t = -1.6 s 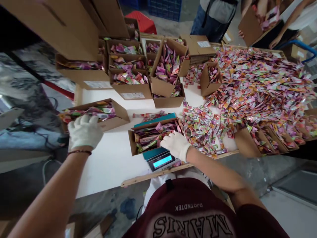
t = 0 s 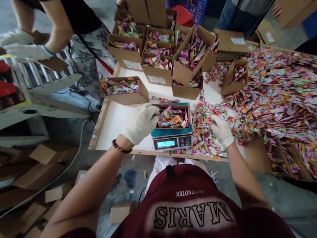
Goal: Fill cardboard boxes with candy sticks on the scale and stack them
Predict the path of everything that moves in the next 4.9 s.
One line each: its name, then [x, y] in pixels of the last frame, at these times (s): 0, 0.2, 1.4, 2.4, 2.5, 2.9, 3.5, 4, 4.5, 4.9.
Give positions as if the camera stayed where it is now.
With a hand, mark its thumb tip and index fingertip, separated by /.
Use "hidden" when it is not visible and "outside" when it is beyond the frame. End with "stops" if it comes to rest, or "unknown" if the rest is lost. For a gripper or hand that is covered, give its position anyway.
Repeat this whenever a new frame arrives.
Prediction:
open cardboard box of candy sticks: [168, 118] [168, 118] [106, 113] [120, 97] [120, 97] [120, 97] [120, 97] [120, 97] hidden hidden
open cardboard box of candy sticks: [263, 157] [263, 157] [245, 148] [171, 114] stops
small bunch of candy sticks: [210, 121] [186, 118] hidden hidden hidden hidden hidden hidden hidden hidden
handful of candy sticks: hidden hidden hidden hidden hidden hidden hidden [165, 104] [226, 112] [194, 106]
left hand: [158, 115]/[159, 116] [175, 117]/[178, 121] [111, 121]/[109, 121] unknown
right hand: [207, 122]/[205, 117] [180, 124]/[179, 105] [248, 142]/[249, 143] unknown

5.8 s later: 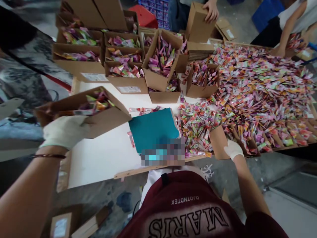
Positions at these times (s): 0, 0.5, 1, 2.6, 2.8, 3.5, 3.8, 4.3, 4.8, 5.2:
open cardboard box of candy sticks: [225, 141] [170, 123] [159, 131] stops
orange candy stick: hidden hidden hidden hidden hidden hidden hidden [203, 127] [194, 128] [191, 125]
right hand: [221, 146]/[223, 141] [181, 133]/[176, 134] [193, 120]/[192, 115] unknown

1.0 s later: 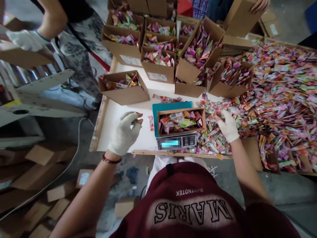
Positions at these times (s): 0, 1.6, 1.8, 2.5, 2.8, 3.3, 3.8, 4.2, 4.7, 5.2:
open cardboard box of candy sticks: [181, 122] [181, 122] [181, 122] [181, 122] [181, 122] [181, 122] [181, 122] [181, 122] [181, 122] [168, 115]
orange candy stick: hidden hidden hidden hidden hidden [223, 128] [216, 126] [216, 123] [187, 120] hidden
left hand: [141, 122]/[142, 119] [180, 120]/[178, 114] [173, 113]/[175, 106] [152, 130]/[154, 116] [147, 134]/[150, 123] [185, 121]/[187, 116] [164, 127]/[164, 123] [152, 132]/[152, 129] [165, 124]/[166, 122] [173, 126]/[174, 125]

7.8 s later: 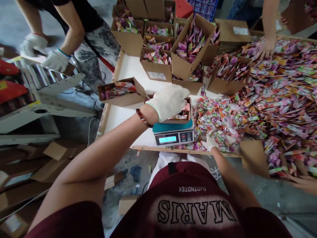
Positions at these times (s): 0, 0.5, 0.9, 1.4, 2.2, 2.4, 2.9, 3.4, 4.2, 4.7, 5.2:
small bunch of candy sticks: hidden [178, 95] [199, 100] hidden hidden hidden hidden hidden hidden hidden hidden
small bunch of candy sticks: hidden hidden hidden hidden [163, 107] [165, 100] [215, 111] [164, 106] hidden hidden hidden
small bunch of candy sticks: hidden hidden hidden hidden hidden hidden hidden hidden hidden [184, 101] [218, 100]
left hand: [185, 104]/[186, 101] [174, 99]/[174, 98] [199, 103]/[205, 87] [154, 106]/[155, 106] [154, 102]/[157, 104] [160, 100]/[162, 98] [143, 106]/[142, 104] [160, 106]/[160, 108] [148, 111]/[150, 114] [180, 106]/[182, 102] [174, 107]/[175, 105]
right hand: [201, 141]/[204, 137] [206, 146]/[209, 143] [201, 140]/[204, 137] [201, 133]/[203, 131] [165, 113]/[162, 103] [162, 104]/[157, 100] [213, 114]/[215, 104] [167, 110]/[155, 96] [184, 110]/[178, 110] [187, 103]/[180, 99] [212, 103]/[211, 95]

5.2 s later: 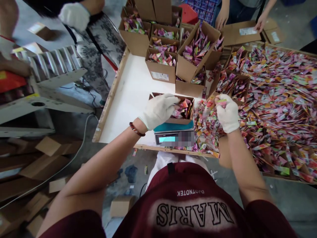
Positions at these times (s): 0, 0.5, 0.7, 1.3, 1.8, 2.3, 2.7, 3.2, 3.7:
open cardboard box of candy sticks: [172, 109] [163, 106] [134, 93] [125, 83] stops
open cardboard box of candy sticks: [235, 153] [233, 149] [226, 143] [158, 106] [166, 109] [166, 109] [166, 109] [165, 108] [166, 103]
pink candy stick: hidden hidden hidden hidden hidden hidden [183, 93] [208, 102] hidden
left hand: [178, 106]/[178, 104] [162, 116]/[163, 117] [135, 101]/[135, 102] [129, 89]/[125, 90] [136, 105]/[139, 100] [153, 108]/[155, 112] [147, 98]/[146, 99] [161, 113]/[161, 116] [156, 107]/[159, 110]
right hand: [214, 105]/[213, 97] [226, 147]/[228, 143] [221, 146]/[224, 143] [167, 121]/[165, 114] [203, 116]/[208, 110] [171, 111]/[169, 107] [184, 98]/[179, 93] [202, 103]/[203, 102] [207, 121]/[210, 120]

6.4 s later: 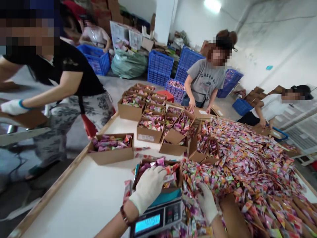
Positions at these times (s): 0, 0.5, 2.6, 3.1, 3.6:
open cardboard box of candy sticks: [158, 178] [160, 174] [107, 162] [113, 163] [113, 163]
left hand: [164, 178]/[167, 177] [153, 165]/[156, 161] [111, 172]/[108, 170] [141, 171]/[142, 163] [144, 188]/[141, 182]

